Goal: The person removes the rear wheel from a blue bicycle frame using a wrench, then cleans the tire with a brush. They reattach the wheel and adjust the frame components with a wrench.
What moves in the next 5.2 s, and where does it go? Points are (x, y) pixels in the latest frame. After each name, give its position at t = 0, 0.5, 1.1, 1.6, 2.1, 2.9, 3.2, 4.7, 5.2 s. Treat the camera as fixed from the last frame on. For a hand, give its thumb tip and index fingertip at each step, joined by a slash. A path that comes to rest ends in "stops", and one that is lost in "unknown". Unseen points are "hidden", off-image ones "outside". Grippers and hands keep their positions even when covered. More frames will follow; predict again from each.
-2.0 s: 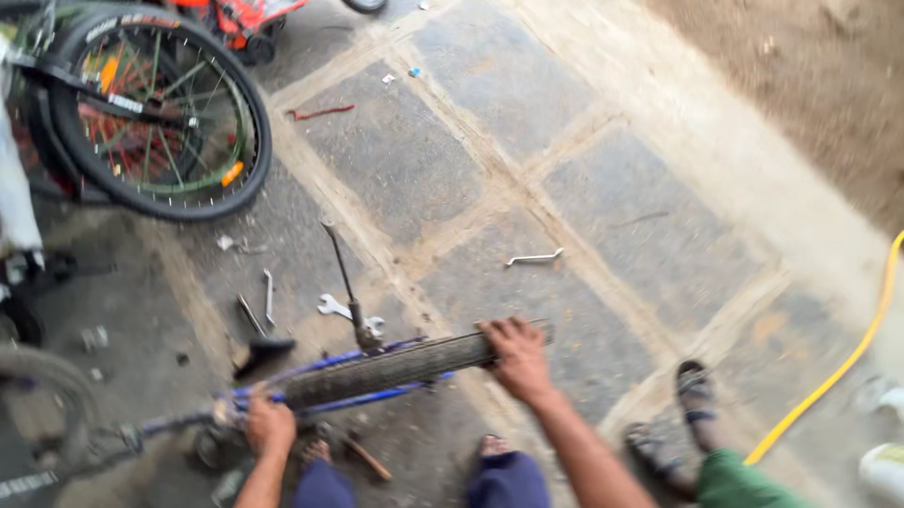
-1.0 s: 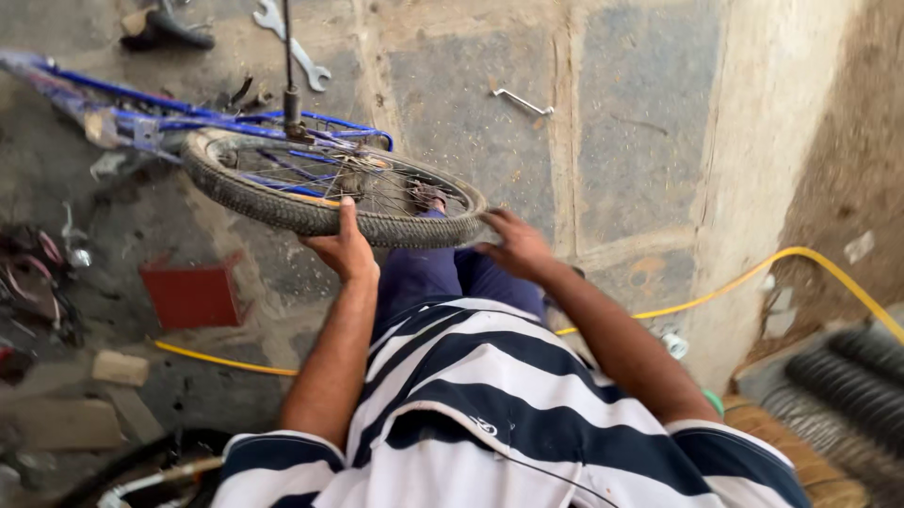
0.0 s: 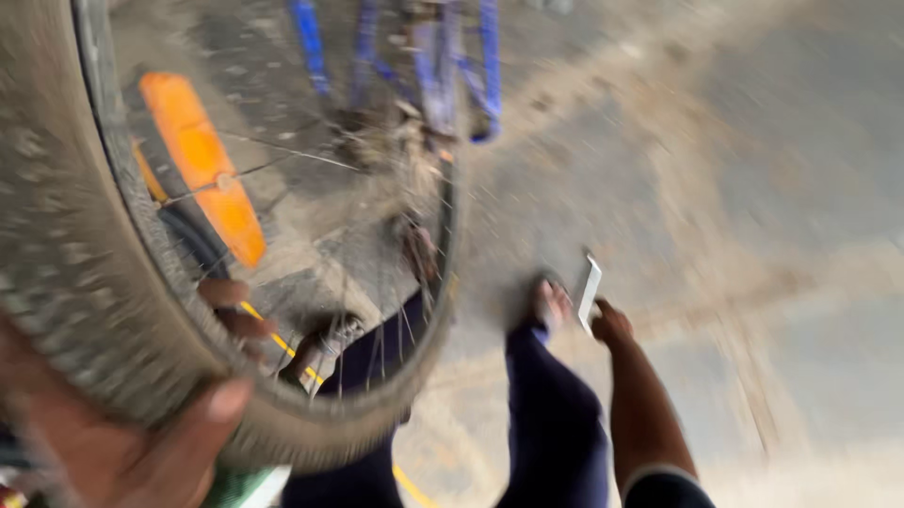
silver offset ring wrench: (588, 292) (616, 261) (539, 189) (512, 196) (513, 201) (517, 85) (521, 59) (554, 260) (531, 205)
rear bicycle wheel with dusty knobby tire: (268, 198) (196, 248) (169, 229) (175, 174) (207, 134) (216, 136) (247, 128) (224, 125) (224, 119)
blue bicycle frame: (410, 63) (342, 102) (220, 69) (177, 0) outside outside outside (136, 1) outside
left hand: (237, 370)/(53, 276) (225, 359)/(80, 256) (272, 309)/(29, 211) (271, 325)/(65, 209) (282, 329)/(129, 197) (252, 367)/(91, 265) (287, 361)/(147, 246) (281, 360)/(104, 232) (280, 363)/(103, 235)
right hand: (579, 311)/(582, 282) (574, 254)/(588, 234) (528, 235)/(532, 223) (494, 243)/(514, 205) (470, 225)/(514, 196) outside (505, 159)/(480, 131) (499, 189)/(502, 195) (534, 124)/(528, 132)

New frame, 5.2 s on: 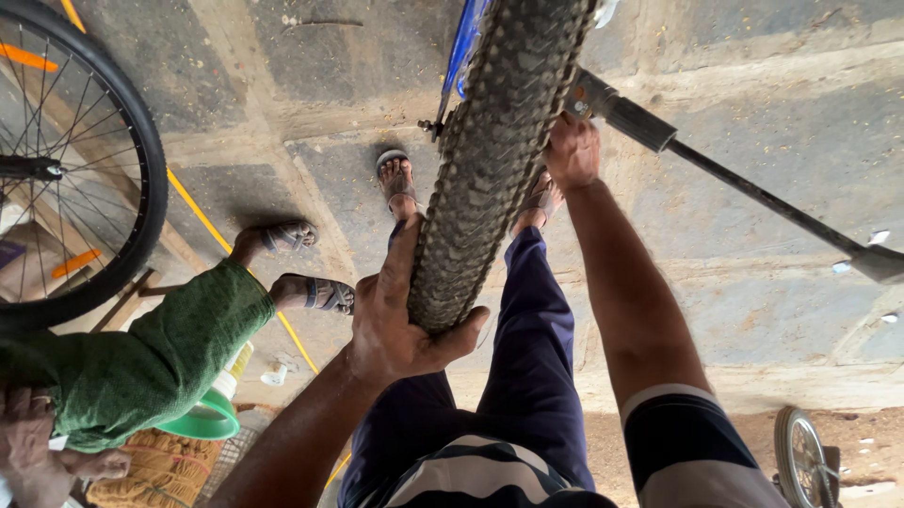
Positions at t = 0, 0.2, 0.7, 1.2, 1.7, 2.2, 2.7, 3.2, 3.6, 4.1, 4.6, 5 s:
silver offset ring wrench: (540, 193) (538, 174) (543, 194) (541, 244) (538, 236) (535, 230) (541, 212) (540, 203) (541, 214) (532, 210) (684, 279) outside
rear bicycle wheel with dusty knobby tire: (494, 158) (493, 153) (491, 158) (492, 160) (491, 157) (496, 159) (495, 160) (496, 153) (501, 152) (482, 161) (460, 149) (487, 87)
blue bicycle frame: (463, 42) (465, 39) (465, 42) (464, 46) (463, 43) (453, 47) (457, 53) (461, 43) (467, 47) (464, 49) (572, 50) outside
left hand: (479, 312)/(406, 219) (479, 311)/(404, 218) (478, 312)/(406, 218) (481, 310)/(407, 217) (478, 307)/(403, 217) (485, 309)/(416, 216) (484, 306)/(416, 211) (481, 303)/(412, 209) (490, 302)/(423, 204) (483, 292)/(414, 193) (458, 250)/(387, 170) (474, 238)/(401, 142)
right hand: (555, 124)/(547, 128) (556, 133)/(548, 138) (549, 152)/(548, 140) (529, 175)/(522, 180) (550, 119)/(537, 108) (537, 160)/(526, 165) (544, 153)/(538, 146) (530, 154)/(534, 134) (539, 155)/(536, 142) (526, 136)/(527, 132) (712, 203)/(703, 194) (775, 183)/(821, 142)

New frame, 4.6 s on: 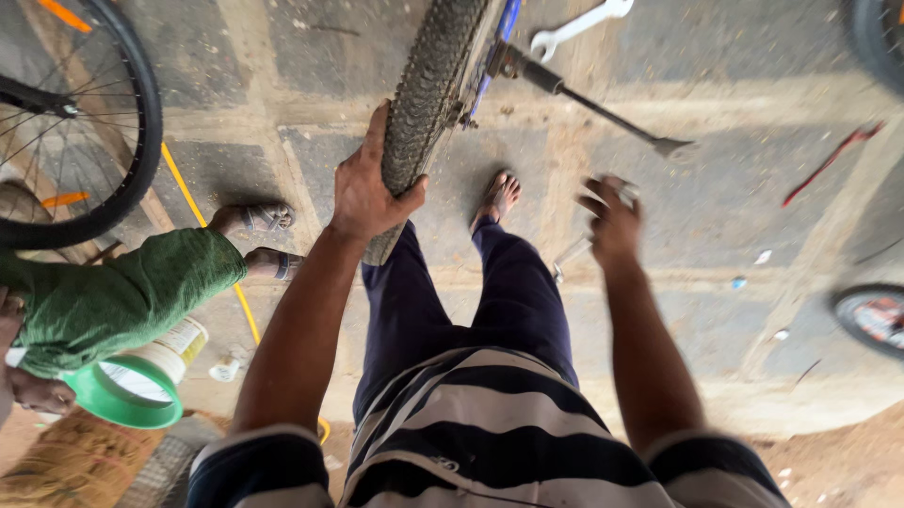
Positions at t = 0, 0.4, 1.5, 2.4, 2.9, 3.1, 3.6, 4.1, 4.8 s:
silver offset ring wrench: (590, 237) (726, 190) (675, 173) (660, 145) (696, 162) (719, 148) (756, 85) (731, 85) (636, 142)
rear bicycle wheel with dusty knobby tire: (428, 113) (453, 69) (503, 92) (232, 64) (335, 11) (346, 94) (420, 264) (498, 254) (498, 254)
blue bicycle frame: (501, 35) outside outside outside outside outside outside outside outside
left hand: (419, 178)/(374, 101) (432, 172)/(385, 89) (576, 61)/(510, 52) (135, 165)/(26, 60) (361, 50)/(308, 9) (376, 137)/(327, 116) (476, 277)/(438, 282) (581, 355)/(576, 356) (516, 152)/(505, 145)
right hand: (608, 176)/(605, 174) (636, 148)/(663, 122) (648, 173)/(663, 173) (640, 155)/(651, 145) (671, 168)/(682, 165) (689, 156)/(700, 158) (724, 110)/(737, 112) (704, 111)/(721, 114) (621, 155)/(642, 147)

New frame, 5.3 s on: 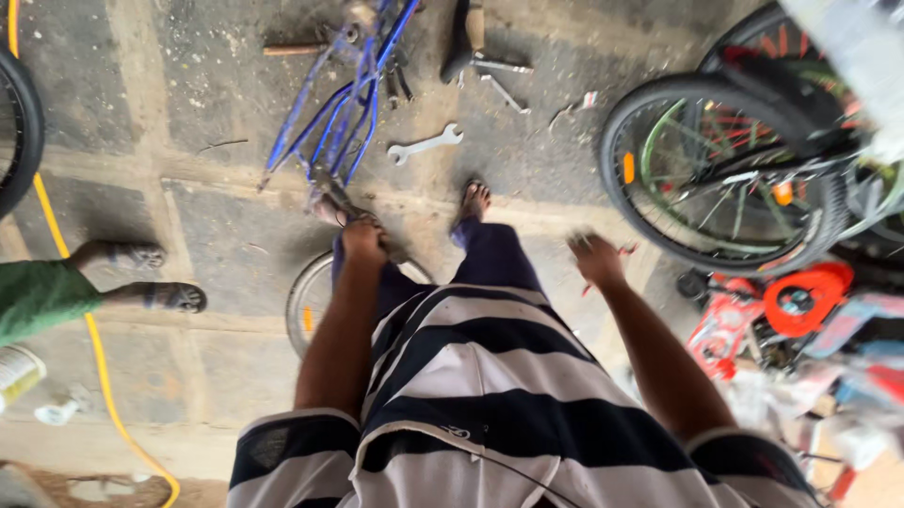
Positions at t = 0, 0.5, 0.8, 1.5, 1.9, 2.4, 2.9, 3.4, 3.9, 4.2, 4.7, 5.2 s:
silver offset ring wrench: (582, 244) (641, 277) (673, 123) outside outside hidden outside outside outside outside outside outside
blue bicycle frame: (346, 85) (346, 59) (355, 38) (379, 9) outside outside outside outside hidden hidden hidden hidden
left hand: (394, 214)/(400, 219) (359, 236)/(352, 222) (365, 220)/(359, 221) (401, 201)/(380, 213) outside outside outside outside outside outside outside outside
right hand: (562, 250)/(563, 238) (627, 275)/(638, 279) (656, 121)/(667, 107) outside outside outside outside outside outside outside outside outside

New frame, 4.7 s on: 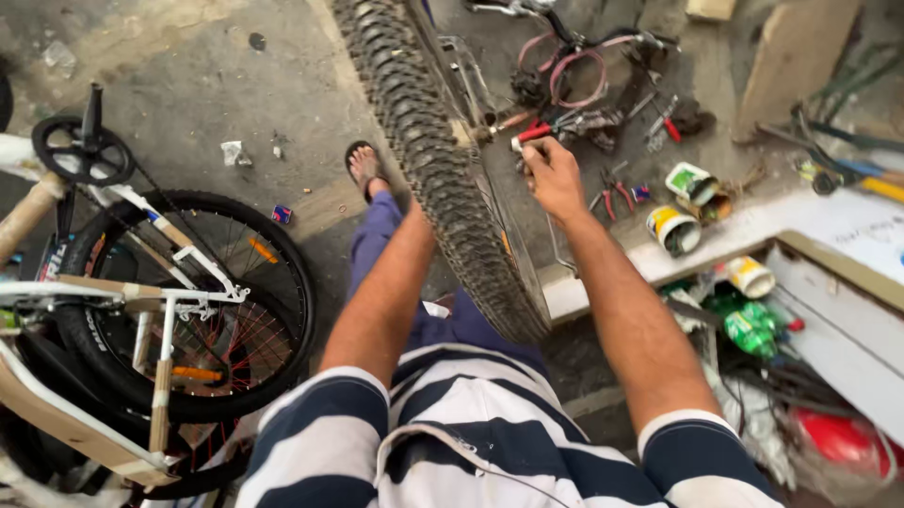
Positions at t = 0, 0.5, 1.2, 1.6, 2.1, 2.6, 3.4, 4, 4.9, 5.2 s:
silver offset ring wrench: (548, 212) (516, 134) (552, 167) (551, 177) (597, 142) (565, 137) (534, 84) (538, 120) (544, 178) (548, 184)
front bicycle wheel with dusty knobby tire: (445, 162) (462, 166) (460, 161) (472, 171) (449, 166) (465, 156) (465, 168) (542, 126) (477, 127) (469, 125)
left hand: (448, 133)/(445, 133) (452, 136)/(446, 134) (453, 139)/(444, 127) (449, 125)/(440, 114) (483, 123)/(483, 120) (479, 109)/(480, 108) (448, 127)/(451, 126) (461, 161)/(440, 121) (554, 243)/(504, 186) (542, 238)/(498, 185)
right hand: (527, 154)/(523, 155) (514, 124)/(513, 118) (555, 200)/(586, 161) (558, 216)/(579, 184) (684, 294)/(725, 223) (574, 182)/(604, 147) (540, 79)/(532, 47) (524, 113)/(521, 98) (522, 141)/(524, 141) (510, 160)/(520, 136)

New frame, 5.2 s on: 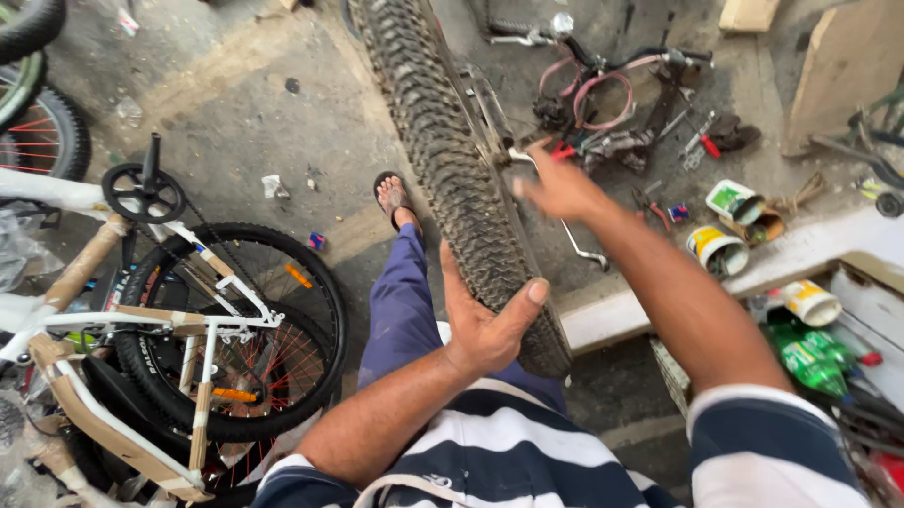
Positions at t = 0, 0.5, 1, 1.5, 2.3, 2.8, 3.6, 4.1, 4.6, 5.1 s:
silver offset ring wrench: (562, 216) (529, 155) (564, 189) (499, 233) (422, 285) (404, 181) (404, 170) (417, 164) (423, 164) (407, 133)
front bicycle wheel with dusty knobby tire: (459, 176) (439, 171) (442, 158) (460, 185) (518, 248) (489, 212) (488, 207) (499, 204) (513, 206) (514, 226)
left hand: (534, 286)/(491, 232) (509, 269)/(463, 207) (507, 230)/(432, 165) (480, 200)/(513, 193) (466, 165)/(509, 162) (435, 150)/(486, 141) (435, 135)/(487, 132) (439, 125)/(490, 119) (447, 116)/(496, 107) (467, 125)/(517, 126)
right hand: (523, 193)/(534, 167) (515, 145)/(515, 131) (595, 205)/(608, 212) (624, 361)/(633, 363) (397, 285)/(399, 278) (383, 156)/(394, 153) (385, 150)/(397, 153) (401, 130)/(431, 151) (375, 65)/(377, 75) outside/(382, 6)

